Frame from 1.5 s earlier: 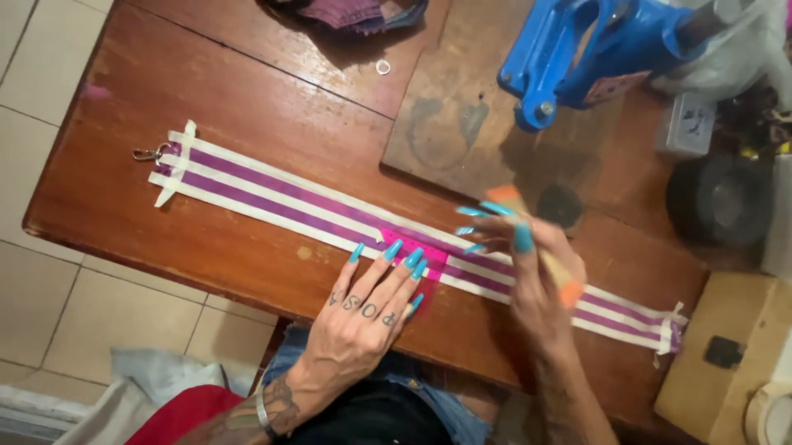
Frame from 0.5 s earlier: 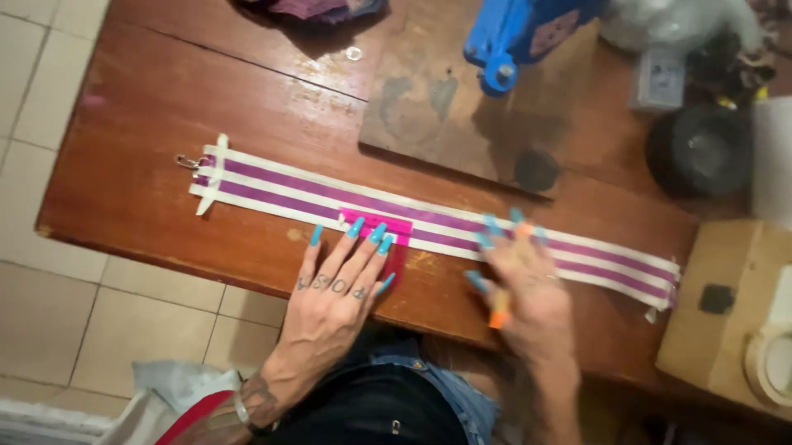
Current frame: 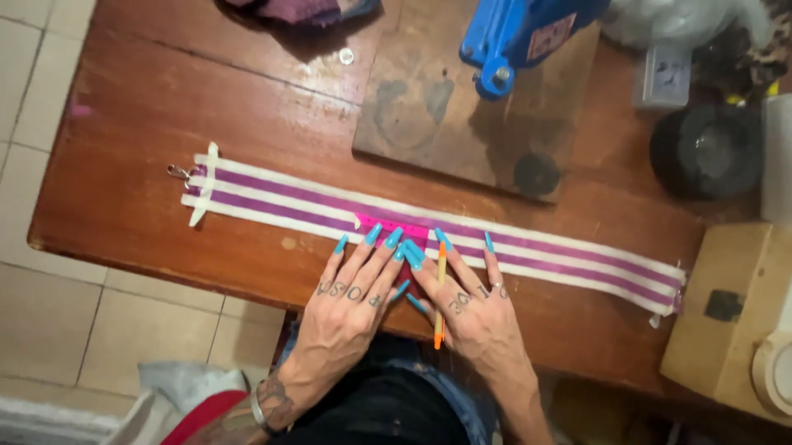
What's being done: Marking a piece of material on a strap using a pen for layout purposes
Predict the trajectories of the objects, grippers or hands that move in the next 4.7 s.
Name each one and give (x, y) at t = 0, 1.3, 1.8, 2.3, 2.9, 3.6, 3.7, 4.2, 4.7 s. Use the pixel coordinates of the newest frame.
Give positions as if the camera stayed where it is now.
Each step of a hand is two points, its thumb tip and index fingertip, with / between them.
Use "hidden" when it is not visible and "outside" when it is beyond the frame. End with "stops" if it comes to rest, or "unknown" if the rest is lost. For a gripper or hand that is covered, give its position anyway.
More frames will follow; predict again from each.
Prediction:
orange and tan pen: (441, 295) (440, 291) (439, 291) (439, 291) (439, 291) (438, 291) (439, 292) (449, 296) (457, 196)
right hand: (421, 296)/(415, 269) (418, 298)/(416, 263) (418, 298)/(415, 264) (418, 298)/(413, 263) (417, 299)/(413, 263) (417, 298)/(413, 264) (416, 299)/(413, 262) (427, 306)/(417, 262) (444, 178)/(442, 197)

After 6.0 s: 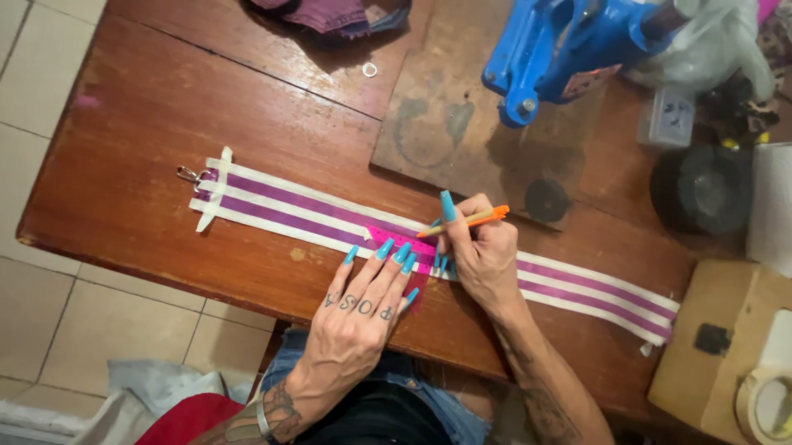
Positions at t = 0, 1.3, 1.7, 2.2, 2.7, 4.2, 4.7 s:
orange and tan pen: (464, 222) (446, 210) (447, 211) (456, 206) (431, 206) (504, 282) (533, 292)
pink plastic protractor ruler: (400, 257) (395, 253) (395, 254) (395, 255) (393, 254) (396, 262) (354, 261)
purple and white striped strap with clasp: (441, 252) (441, 252) (441, 252) (441, 252) (441, 252) (443, 256) (487, 266)
left hand: (410, 299)/(408, 270) (402, 297)/(405, 268) (404, 296)/(406, 269) (403, 299)/(406, 271) (402, 295)/(404, 268) (402, 305)/(405, 276) (356, 305)/(365, 271)
right hand: (449, 207)/(445, 244) (430, 196)/(429, 233) (430, 196)/(429, 235) (443, 189)/(443, 219) (418, 192)/(416, 230) (484, 293)/(478, 258) (510, 304)/(509, 275)

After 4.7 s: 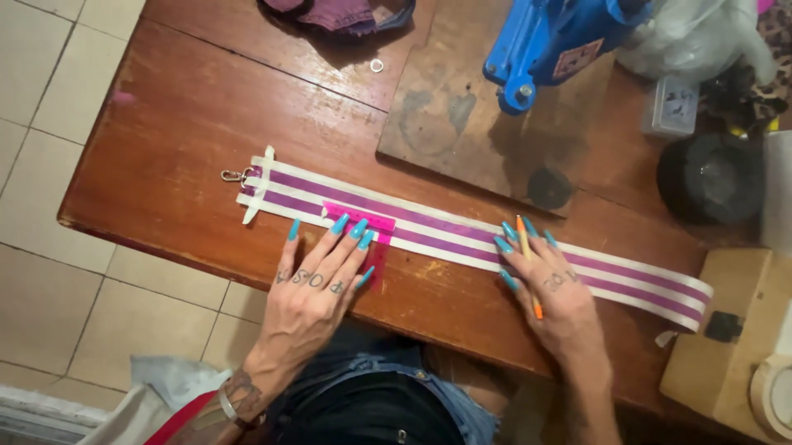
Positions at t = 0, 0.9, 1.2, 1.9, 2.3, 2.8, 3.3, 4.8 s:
orange and tan pen: (530, 267) (426, 278) (429, 279) (429, 277) (431, 275) (431, 275) (431, 278) (481, 193)
pink plastic protractor ruler: (356, 234) (380, 224) stops
left hand: (358, 275)/(366, 243) (384, 269)/(388, 238) (388, 268)/(389, 238) (387, 266)/(389, 237) stops
right hand: (508, 280)/(506, 250) (406, 288)/(401, 256) (408, 288)/(405, 258) (406, 287)/(403, 257) (408, 288)/(406, 256) (407, 288)/(406, 256) (407, 289)/(406, 258) (460, 181)/(454, 181)

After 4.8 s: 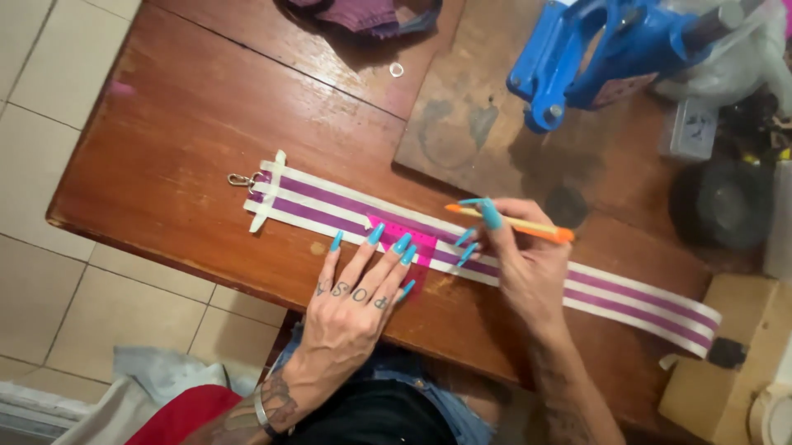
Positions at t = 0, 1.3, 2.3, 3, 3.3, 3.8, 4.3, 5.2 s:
orange and tan pen: (510, 224) (460, 201) (456, 196) (447, 200) (446, 199) (454, 191) (426, 192) (495, 199)
right hand: (489, 210)/(480, 208) (441, 193)/(440, 232) (439, 182)/(439, 201) (427, 192)/(429, 214) (424, 190)/(426, 217) (430, 180)/(431, 200) (405, 184)/(408, 205) (482, 186)/(475, 188)

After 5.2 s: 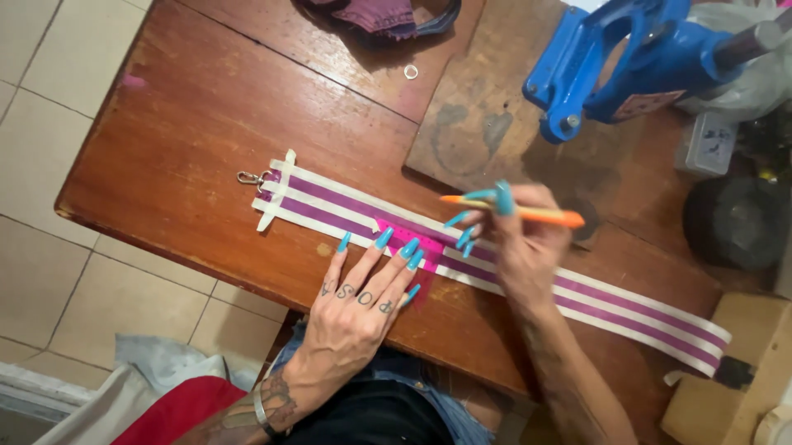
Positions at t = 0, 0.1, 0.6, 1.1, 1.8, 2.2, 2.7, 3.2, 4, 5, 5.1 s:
orange and tan pen: (512, 211) (528, 236) (520, 316) (490, 330) (431, 312) (432, 309) stops
pink plastic protractor ruler: (407, 252) (407, 254) (388, 259) (381, 255) (392, 251) stops
purple and white striped strap with clasp: (502, 271) (502, 271) (519, 281) (545, 299) (539, 287) stops
left hand: (405, 294)/(414, 266) (404, 294)/(415, 266) (384, 305)/(394, 275) (384, 302)/(389, 268) (392, 298)/(400, 269) stops
right hand: (500, 198)/(492, 199) (508, 224)/(504, 219) (487, 331)/(501, 286) (457, 339)/(471, 295) (399, 327)/(413, 287) (398, 327)/(413, 281) (402, 325)/(420, 280) stops

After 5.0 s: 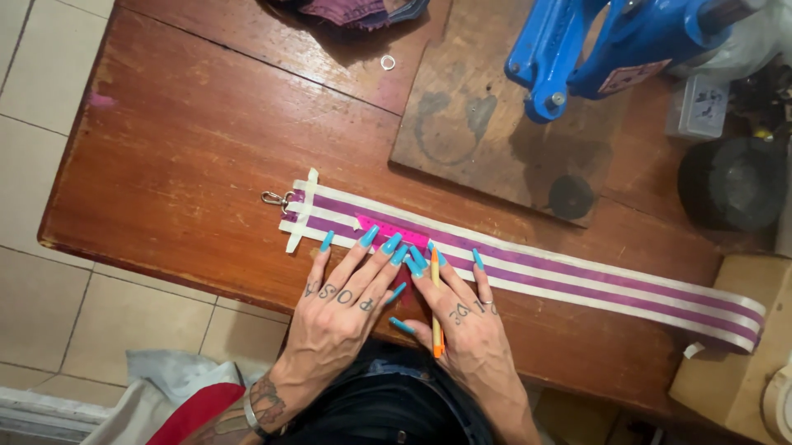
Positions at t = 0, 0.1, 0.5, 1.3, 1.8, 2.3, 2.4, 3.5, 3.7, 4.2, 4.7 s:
orange and tan pen: (437, 304) (437, 304) (438, 303) (505, 281) (457, 202) (453, 204) (451, 205) (437, 195) (435, 195) (436, 197) (434, 182)
right hand: (404, 319)/(416, 277) (404, 318)/(417, 275) (405, 319)/(417, 275) (498, 294)/(490, 238) (440, 189)/(439, 213) (433, 195)/(431, 222) (431, 195)/(429, 222) (418, 185)/(412, 219) (412, 188)/(413, 220) (412, 191)/(411, 213) (411, 179)/(406, 178)

